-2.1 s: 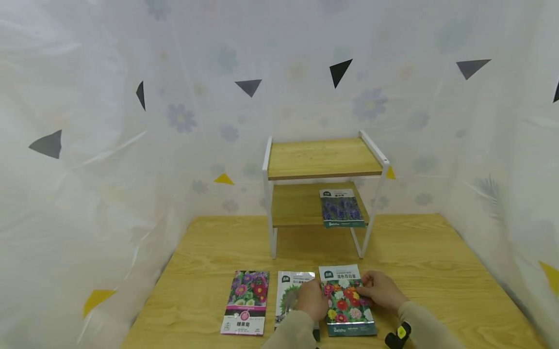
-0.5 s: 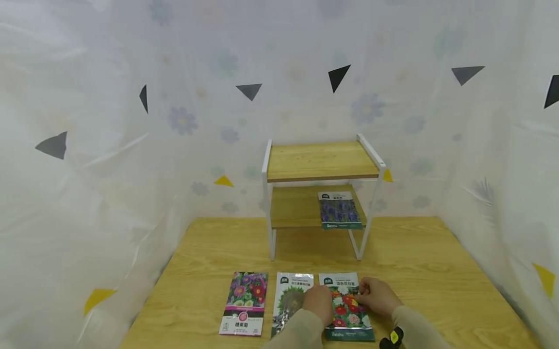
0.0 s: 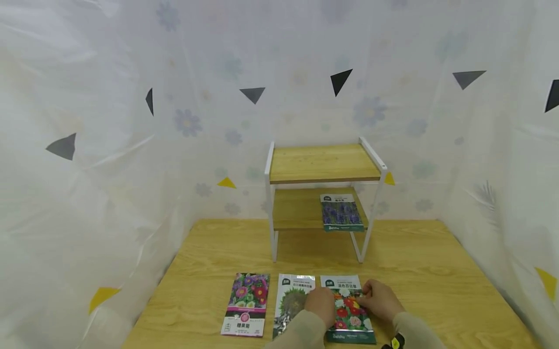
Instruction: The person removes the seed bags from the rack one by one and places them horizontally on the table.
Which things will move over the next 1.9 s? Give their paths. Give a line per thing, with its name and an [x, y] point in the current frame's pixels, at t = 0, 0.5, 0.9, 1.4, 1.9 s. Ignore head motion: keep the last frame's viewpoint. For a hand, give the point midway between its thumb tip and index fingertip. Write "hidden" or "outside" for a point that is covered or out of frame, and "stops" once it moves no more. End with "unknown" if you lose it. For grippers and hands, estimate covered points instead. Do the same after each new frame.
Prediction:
left hand: [333, 308] [329, 287] [318, 254] [316, 233] [316, 218]
right hand: [363, 298] [368, 289] [369, 271] [366, 254] [359, 238]

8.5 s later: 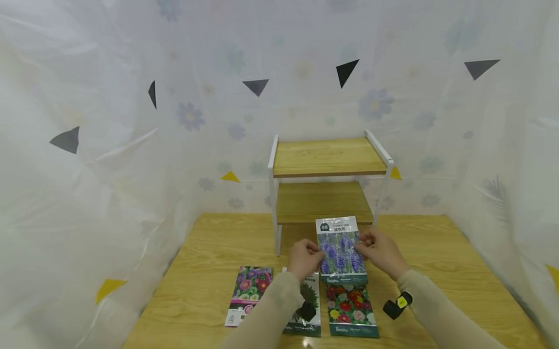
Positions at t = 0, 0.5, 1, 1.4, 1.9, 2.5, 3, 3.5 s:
purple lavender seed bag: [341, 250] [359, 263] [377, 279] [390, 289] [397, 298] [397, 305] stops
left hand: [325, 253] [341, 265] [359, 274] [374, 286] [382, 298] [383, 304] stops
right hand: [359, 243] [376, 254] [394, 270] [405, 280] [412, 288] [413, 295] stops

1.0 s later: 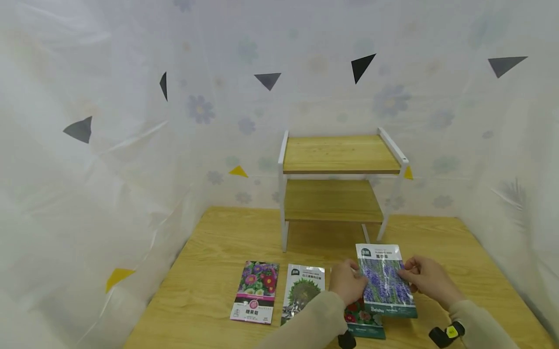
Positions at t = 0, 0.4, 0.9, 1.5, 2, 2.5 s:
purple lavender seed bag: [385, 280] [398, 291] [405, 300] [405, 307] stops
left hand: [367, 274] [382, 287] [390, 299] [391, 305] stops
right hand: [403, 272] [414, 283] [420, 291] [422, 298] stops

